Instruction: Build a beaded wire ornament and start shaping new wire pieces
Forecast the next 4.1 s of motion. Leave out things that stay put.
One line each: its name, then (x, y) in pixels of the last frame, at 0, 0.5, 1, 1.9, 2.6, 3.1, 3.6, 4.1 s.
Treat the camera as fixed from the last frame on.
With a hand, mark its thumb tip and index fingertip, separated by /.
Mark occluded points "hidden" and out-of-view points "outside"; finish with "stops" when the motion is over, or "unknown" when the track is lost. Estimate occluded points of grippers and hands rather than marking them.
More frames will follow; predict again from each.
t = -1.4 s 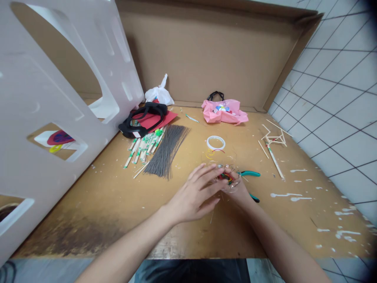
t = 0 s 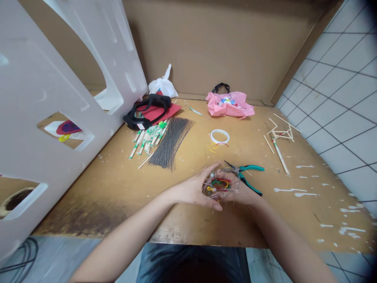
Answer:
beaded wire ornament: (219, 186) (214, 186) (216, 188) (225, 165) (227, 167) (227, 169) (224, 171) (224, 176)
left hand: (218, 213)/(221, 163) (228, 212)/(226, 165) (216, 175)/(225, 164) (222, 176)/(220, 168) (225, 184)/(217, 166) (223, 181)/(222, 179) (225, 193)/(217, 156) (226, 197)/(223, 159)

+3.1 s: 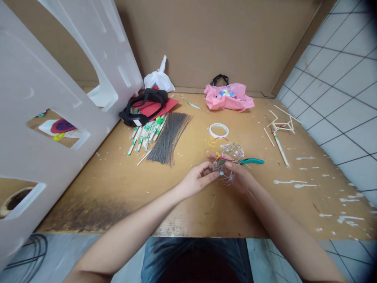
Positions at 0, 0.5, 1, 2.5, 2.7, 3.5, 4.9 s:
beaded wire ornament: (226, 163) (223, 165) (223, 170) (235, 164) (236, 164) (233, 164) (226, 166)
left hand: (222, 175)/(221, 173) (224, 187)/(215, 150) (225, 191)/(221, 153) (224, 184)/(232, 173) (226, 188)/(238, 177) (217, 174)/(222, 171) (218, 180)/(222, 173)
right hand: (222, 164)/(214, 158) (213, 169)/(212, 164) (212, 173)/(209, 169) (227, 156)/(225, 157) (228, 155)/(226, 158) (229, 153)/(219, 154) (221, 158)/(214, 161)

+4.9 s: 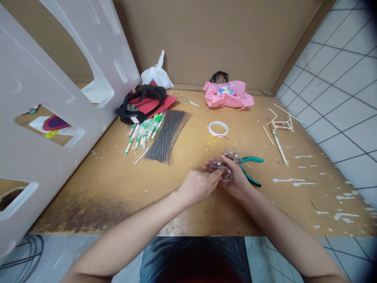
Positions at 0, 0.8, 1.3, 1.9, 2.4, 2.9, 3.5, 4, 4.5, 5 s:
beaded wire ornament: (226, 165) (231, 163) (235, 162) (234, 160) (231, 162) (231, 161) (232, 162) (228, 166) (231, 161) (232, 160)
left hand: (218, 179)/(222, 171) (218, 180)/(221, 178) (218, 183)/(217, 186) (216, 184)/(215, 184) (214, 183)/(216, 182) (216, 177)/(216, 180) (222, 185)/(225, 171) (217, 173)/(221, 165) (215, 172)/(218, 170) (218, 178)/(222, 174)
right hand: (220, 156)/(213, 159) (225, 154)/(220, 155) (223, 158)/(220, 156) (220, 158)/(223, 158) (220, 158)/(223, 157) (223, 154)/(223, 155) (223, 153)/(224, 158) (220, 156)/(217, 160) (222, 156)/(222, 156) (221, 158)/(224, 158)

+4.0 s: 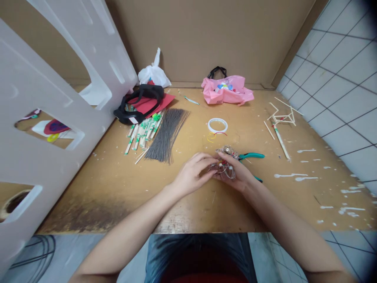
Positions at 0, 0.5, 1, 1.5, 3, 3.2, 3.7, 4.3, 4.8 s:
beaded wire ornament: (227, 163) (230, 158) (231, 157) (229, 157) (220, 161) (216, 163) (217, 167) (222, 173) (220, 172)
teal-handled needle-nose pliers: (245, 159) (245, 159) (245, 159) (245, 159) (245, 159) (245, 159) (245, 159) (244, 164) (257, 170)
left hand: (216, 171)/(220, 163) (214, 170)/(217, 167) (217, 176)/(221, 171) (214, 177)/(215, 177) (210, 165)/(212, 166) (208, 163)/(210, 164) (212, 167)/(213, 168) (214, 171)/(215, 171) (213, 170)/(216, 170)
right hand: (219, 153)/(217, 157) (221, 153)/(221, 153) (220, 155)/(223, 155) (218, 158)/(221, 157) (214, 156)/(211, 161) (216, 163)/(220, 174) (222, 180)/(215, 172) (248, 175)/(244, 155) (268, 177)/(257, 162)

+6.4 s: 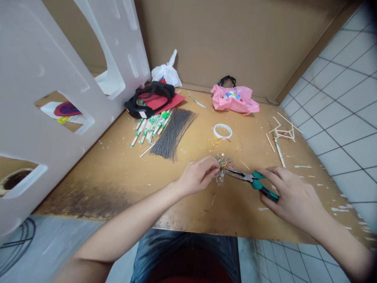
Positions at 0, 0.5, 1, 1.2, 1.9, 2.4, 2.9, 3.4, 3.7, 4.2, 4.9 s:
beaded wire ornament: (223, 168) (226, 172) (226, 161) (232, 160) (234, 168) (228, 173) (231, 172) (231, 169) (232, 169) (228, 170) (227, 172)
teal-handled needle-nose pliers: (253, 180) (255, 175) stops
left hand: (217, 170)/(220, 170) (213, 157)/(211, 159) (210, 155)/(210, 156) (215, 161)/(216, 153) (213, 159)/(215, 154) (217, 164)/(216, 162) (219, 168)/(214, 166) (219, 173)/(222, 174) (216, 168)/(222, 169) (215, 169)/(222, 164) (217, 170)/(220, 169)
right hand: (263, 190)/(257, 172) (256, 180)/(259, 170) (228, 156)/(212, 154) (221, 157)/(220, 155) (229, 169)/(225, 167) (219, 179)/(217, 174) (226, 178)/(220, 171) (224, 173)/(220, 168) (225, 172)/(222, 167) (222, 174)/(216, 169) (220, 177)/(215, 173)

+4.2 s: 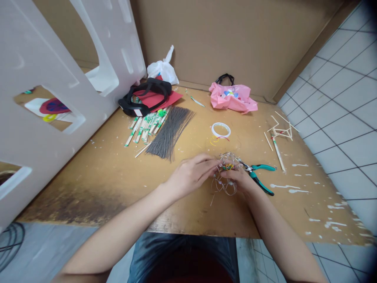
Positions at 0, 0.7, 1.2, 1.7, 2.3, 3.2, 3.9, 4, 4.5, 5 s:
beaded wire ornament: (227, 171) (226, 173) (226, 174) (228, 174) (225, 172) (222, 171) (214, 169) (214, 167) (212, 182) (212, 183)
teal-handled needle-nose pliers: (254, 172) (254, 172) (254, 172) (254, 172) (254, 172) (254, 172) (254, 172) (254, 172) (257, 175) (268, 190)
left hand: (214, 170)/(221, 164) (216, 171)/(219, 170) (215, 171)/(219, 165) (215, 171)/(221, 168) (214, 171)/(215, 171) (213, 171)/(209, 178) (212, 158)/(210, 161) (211, 157)/(209, 160) (214, 163)/(211, 168) (214, 164)/(210, 168)
right hand: (221, 175)/(215, 170) (219, 177)/(214, 173) (219, 178)/(215, 175) (221, 179)/(215, 176) (219, 176)/(215, 171) (217, 173)/(215, 173) (213, 176)/(209, 162) (232, 175)/(232, 158) (256, 178)/(251, 167) (274, 201)/(267, 179)

